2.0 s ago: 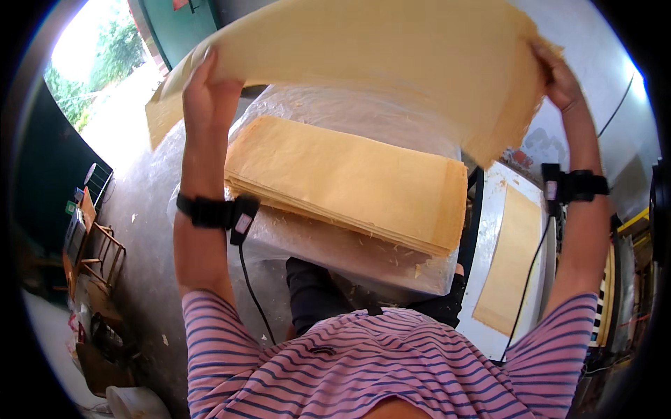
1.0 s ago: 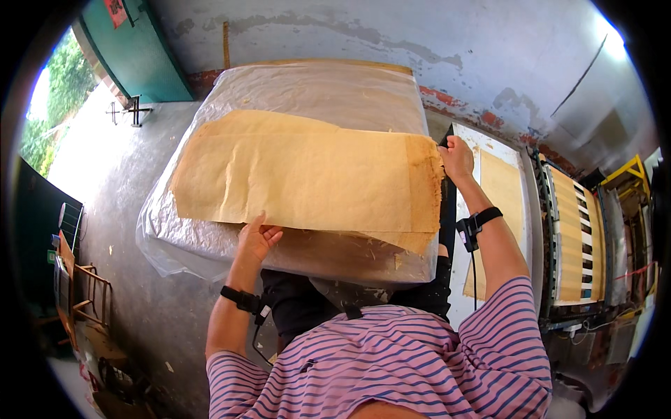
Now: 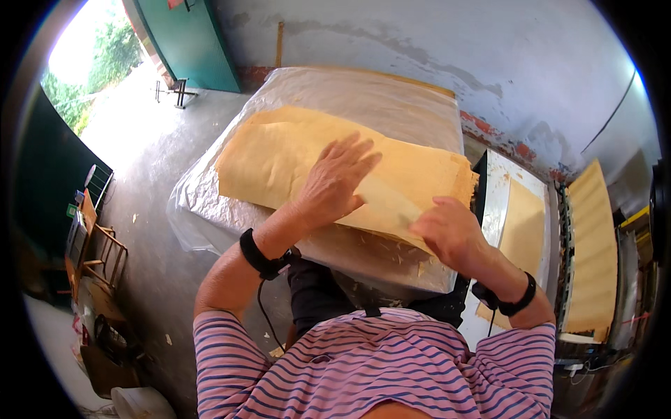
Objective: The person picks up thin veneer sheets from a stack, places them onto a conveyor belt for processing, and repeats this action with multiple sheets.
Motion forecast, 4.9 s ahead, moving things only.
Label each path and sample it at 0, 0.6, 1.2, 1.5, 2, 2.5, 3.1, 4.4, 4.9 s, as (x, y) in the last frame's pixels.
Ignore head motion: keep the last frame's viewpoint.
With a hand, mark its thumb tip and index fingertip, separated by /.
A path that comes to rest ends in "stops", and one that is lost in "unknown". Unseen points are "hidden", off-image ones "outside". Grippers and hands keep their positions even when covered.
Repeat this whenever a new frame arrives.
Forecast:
thin tan veneer sheet: (351, 176) (341, 113) (360, 150) (367, 176) (363, 177) (356, 179) (341, 176) (365, 174) (365, 174)
left hand: (366, 187)/(372, 158) outside (240, 97)/(249, 97) (273, 152)/(271, 155) (271, 149)/(269, 156) (270, 169)/(269, 174) (251, 177)/(248, 181) (381, 241)/(379, 208) (422, 241)/(432, 204)
right hand: (428, 227)/(421, 221) (493, 234)/(481, 227) (497, 155)/(495, 151) (477, 177)/(476, 173) (477, 192)/(478, 187) (474, 200)/(477, 183) (472, 188)/(477, 174) (487, 264)/(491, 258) (465, 336)/(472, 329)

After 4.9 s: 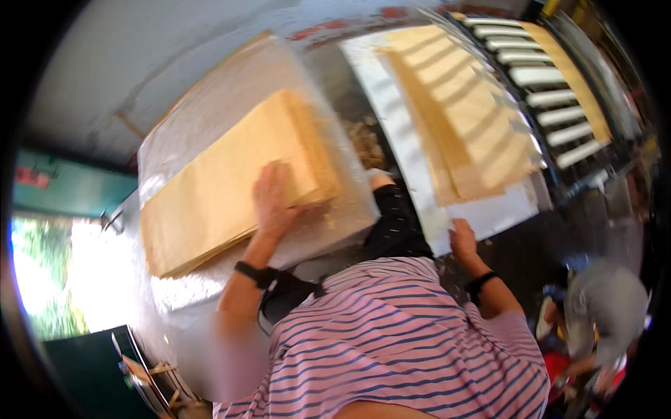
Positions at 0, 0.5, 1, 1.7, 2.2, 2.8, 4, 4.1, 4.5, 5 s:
thin tan veneer sheets: (467, 105) (467, 105) (451, 96) (472, 109) (213, 127) (230, 188) stops
thin tan veneer sheet: hidden hidden (445, 116) (445, 116) (445, 116) (445, 116) (445, 116) (446, 114) (446, 136) (428, 166)
left hand: (307, 203)/(282, 168) (310, 216)/(282, 173) (335, 201)/(319, 164) (408, 124)/(408, 116) (134, 209)/(133, 203) (172, 244)/(158, 254) (272, 206)/(268, 186) (285, 217)/(279, 194) (285, 214)/(283, 188) (272, 217)/(274, 188)
right hand: (450, 231)/(452, 220) (458, 209)/(463, 198) (486, 166)/(483, 160) (474, 268)/(468, 265) (403, 201)/(401, 188) (430, 209)/(432, 200) (450, 213)/(453, 196) (450, 208)/(456, 190) (444, 230)/(453, 214) (442, 249)/(446, 225)

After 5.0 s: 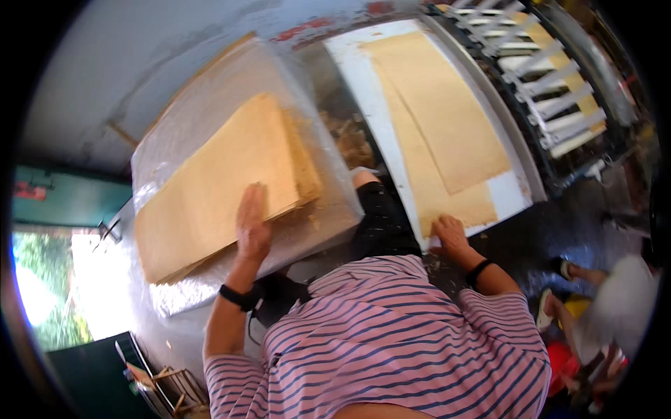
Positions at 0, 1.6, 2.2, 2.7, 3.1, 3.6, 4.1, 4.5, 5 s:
thin tan veneer sheet: (419, 162) hidden hidden hidden hidden hidden hidden (179, 256) (179, 256)
thin tan veneer sheet: (446, 110) (446, 110) (432, 140) (429, 142) (440, 130) (429, 123) (281, 45) (192, 149) (202, 174)
left hand: (260, 216)/(261, 186) (259, 208)/(260, 182) (265, 201)/(261, 179) (278, 206)/(264, 182) (360, 213)/(358, 179) (385, 183)/(385, 159) (139, 124)/(147, 107) (153, 220)/(153, 214) (187, 203)/(194, 197)
right hand: (435, 247)/(439, 223) (464, 208)/(475, 203) (478, 210)/(488, 217) (470, 215)/(469, 211) (487, 169)/(483, 159) (528, 83)/(506, 76) (469, 142)/(470, 142) (338, 88)/(330, 86) (245, 206)/(235, 192)

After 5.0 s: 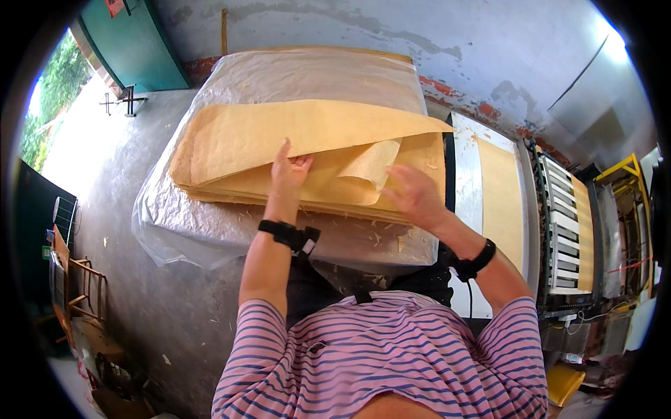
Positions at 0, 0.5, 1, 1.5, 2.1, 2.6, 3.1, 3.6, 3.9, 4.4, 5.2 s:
thin tan veneer sheet: (320, 183) (328, 167) (302, 162) (302, 162) (302, 162) (302, 162) (317, 157) (309, 161) (309, 161) hidden hidden
thin tan veneer sheet: (299, 128) (313, 119) (313, 127) (304, 102) (273, 111) (291, 19) (311, 4) outside (328, 1) (306, 153) (336, 149)
left hand: (284, 140)/(288, 141) (274, 128)/(273, 126) (260, 149)/(259, 145) (216, 106)/(218, 104) (168, 106)/(174, 97) (252, 13)/(268, 3) outside outside outside (250, 158)/(257, 154) (320, 202)/(315, 204)
right hand: (386, 192)/(387, 175) (401, 206)/(402, 195) (446, 154)/(443, 159) (410, 99)/(409, 98) (381, 133)/(383, 137) (389, 138)/(383, 153) (408, 162)/(419, 152) (381, 161)/(362, 169) (425, 120)/(411, 113) (445, 164)/(447, 153) (471, 221)/(473, 215)

